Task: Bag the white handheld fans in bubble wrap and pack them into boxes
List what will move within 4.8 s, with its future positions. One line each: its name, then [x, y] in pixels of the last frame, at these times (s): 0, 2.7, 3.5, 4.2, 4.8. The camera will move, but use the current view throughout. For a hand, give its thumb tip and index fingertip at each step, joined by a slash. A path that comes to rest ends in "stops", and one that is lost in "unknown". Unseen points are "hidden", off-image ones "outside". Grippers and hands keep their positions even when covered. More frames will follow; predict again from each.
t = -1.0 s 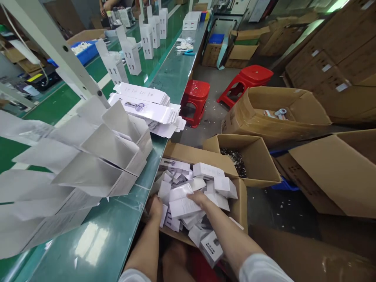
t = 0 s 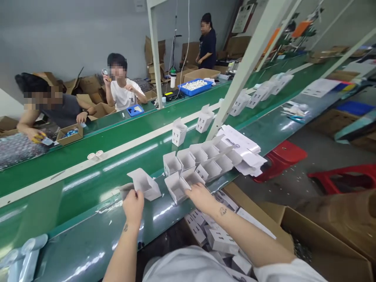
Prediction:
white product box: hidden [276, 281] [167, 213] [166, 199] [155, 206]
right hand: [192, 193]/[189, 196] [288, 266]/[286, 272] [173, 224]/[170, 224] [171, 214]/[170, 208] unknown

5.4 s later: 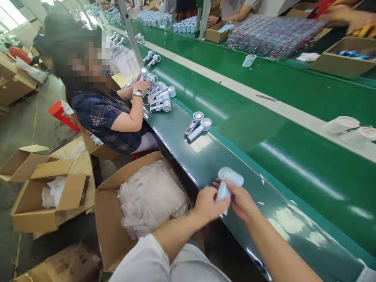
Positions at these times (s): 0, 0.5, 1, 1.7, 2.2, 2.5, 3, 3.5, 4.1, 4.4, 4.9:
white handheld fan: [226, 188] [222, 229] [194, 238] [178, 241] [190, 236] [209, 251] outside outside [302, 244] [299, 249] [299, 249]
white handheld fan: [200, 129] [200, 129] [200, 129] [200, 129] [200, 129] [200, 129] [200, 129] [200, 129] [199, 126] [210, 151] [201, 213]
bubble wrap bag: hidden hidden hidden [162, 212] [185, 210] [206, 232] outside outside [293, 242] [295, 248] [295, 248]
left hand: [226, 195]/[221, 196] [169, 211]/[165, 203] [165, 199]/[165, 198] [168, 226]/[170, 225] [177, 230]/[180, 233] unknown
right hand: [224, 183]/[222, 183] [219, 224]/[211, 214] [192, 239]/[185, 223] [169, 233]/[176, 220] [185, 220]/[186, 224] unknown

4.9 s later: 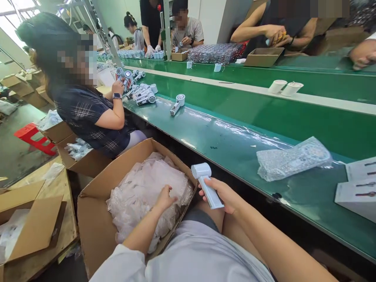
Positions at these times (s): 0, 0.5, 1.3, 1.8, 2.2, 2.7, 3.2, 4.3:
white handheld fan: [207, 185] [199, 201] [207, 206] [208, 198] [223, 179] [264, 126] [274, 141] [273, 152]
white handheld fan: [177, 104] [177, 104] [177, 104] [177, 104] [177, 104] [177, 104] [177, 104] [207, 181]
bubble wrap bag: hidden hidden [184, 171] [188, 178] [223, 170] [276, 120] [279, 137] [273, 150]
left hand: [175, 192]/[170, 190] [173, 193]/[172, 193] [185, 187]/[186, 190] [203, 196]/[209, 194] [216, 165]/[224, 159] [256, 93]/[263, 84] [252, 97]/[251, 98] [175, 186]/[170, 183]
right hand: [201, 180]/[203, 182] [198, 199]/[197, 190] [203, 202]/[196, 191] [205, 190]/[208, 187] [219, 171]/[215, 171] [299, 105]/[308, 95] [276, 130]/[274, 128] [205, 178]/[207, 181]

